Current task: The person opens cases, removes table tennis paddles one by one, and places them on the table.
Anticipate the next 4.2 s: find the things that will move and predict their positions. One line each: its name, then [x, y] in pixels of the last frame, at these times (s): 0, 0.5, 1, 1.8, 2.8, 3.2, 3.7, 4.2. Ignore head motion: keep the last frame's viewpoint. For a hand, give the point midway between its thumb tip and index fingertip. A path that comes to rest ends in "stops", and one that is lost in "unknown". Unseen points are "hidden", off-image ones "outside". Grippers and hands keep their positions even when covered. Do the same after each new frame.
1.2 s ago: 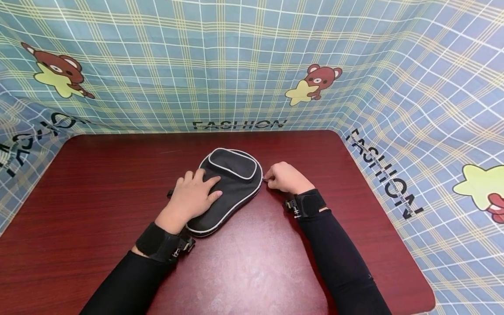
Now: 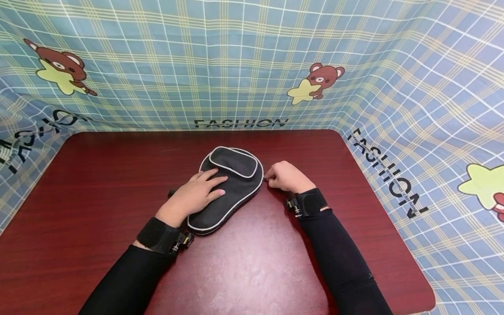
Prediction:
right hand: [270, 182] [270, 182] [267, 182] [267, 185] [266, 191] [263, 194] [258, 201] [255, 207]

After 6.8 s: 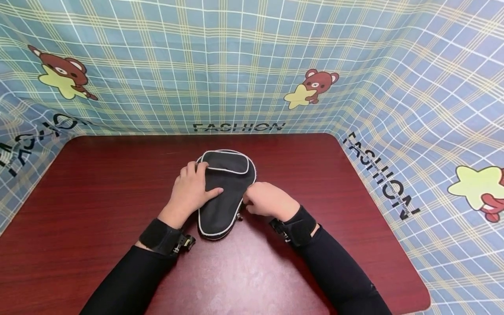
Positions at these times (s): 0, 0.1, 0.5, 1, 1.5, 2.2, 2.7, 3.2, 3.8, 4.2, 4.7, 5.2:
right hand: [252, 208] [251, 205] [240, 199] [235, 201] [236, 198] [238, 192] [242, 186] [245, 180] [259, 189] [256, 194] stops

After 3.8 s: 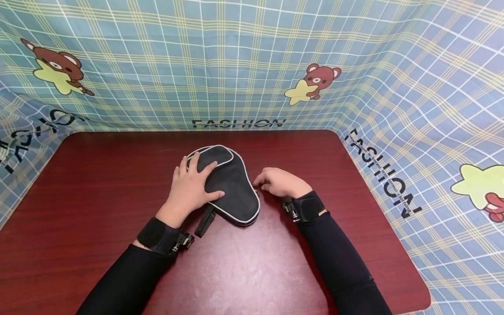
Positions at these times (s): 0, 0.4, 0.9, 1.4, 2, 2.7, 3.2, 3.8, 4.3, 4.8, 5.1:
left hand: [219, 178] [220, 178] [219, 179] [219, 177] [218, 176] [216, 176] [214, 175] [214, 175] [212, 171] stops
right hand: [258, 187] [255, 192] [256, 192] [259, 193] [264, 193] [269, 192] stops

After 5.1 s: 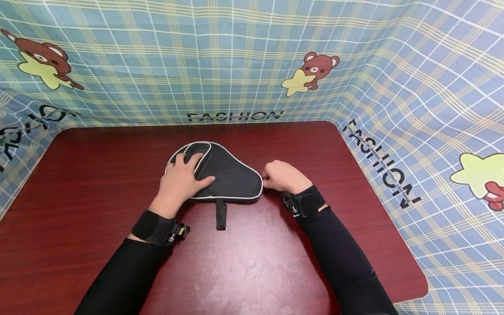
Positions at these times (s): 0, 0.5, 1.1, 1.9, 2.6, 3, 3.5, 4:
left hand: [207, 166] [205, 167] [204, 169] [206, 170] [210, 182] stops

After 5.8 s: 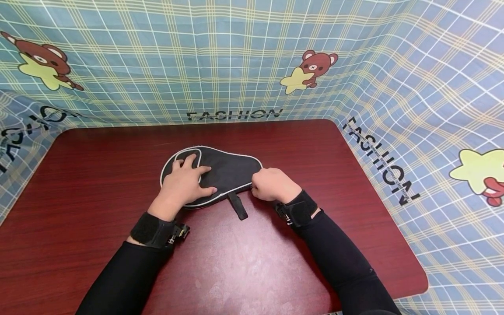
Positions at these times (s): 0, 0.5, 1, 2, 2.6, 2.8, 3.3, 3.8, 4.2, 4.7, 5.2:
right hand: [260, 191] [259, 191] [262, 179] [246, 168] [246, 175] [246, 174] [243, 170] [243, 172] [244, 178] stops

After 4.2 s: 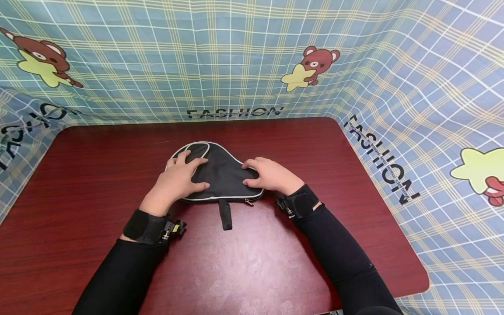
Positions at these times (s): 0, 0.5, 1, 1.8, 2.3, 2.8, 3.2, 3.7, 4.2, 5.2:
left hand: [207, 172] [208, 171] [207, 169] [212, 176] [214, 175] [215, 172] [215, 172] [216, 171] [216, 170] [219, 173]
right hand: [244, 176] [244, 180] [242, 177] [239, 178] [237, 179] [237, 178] [238, 180] [237, 182] [235, 180] [231, 177]

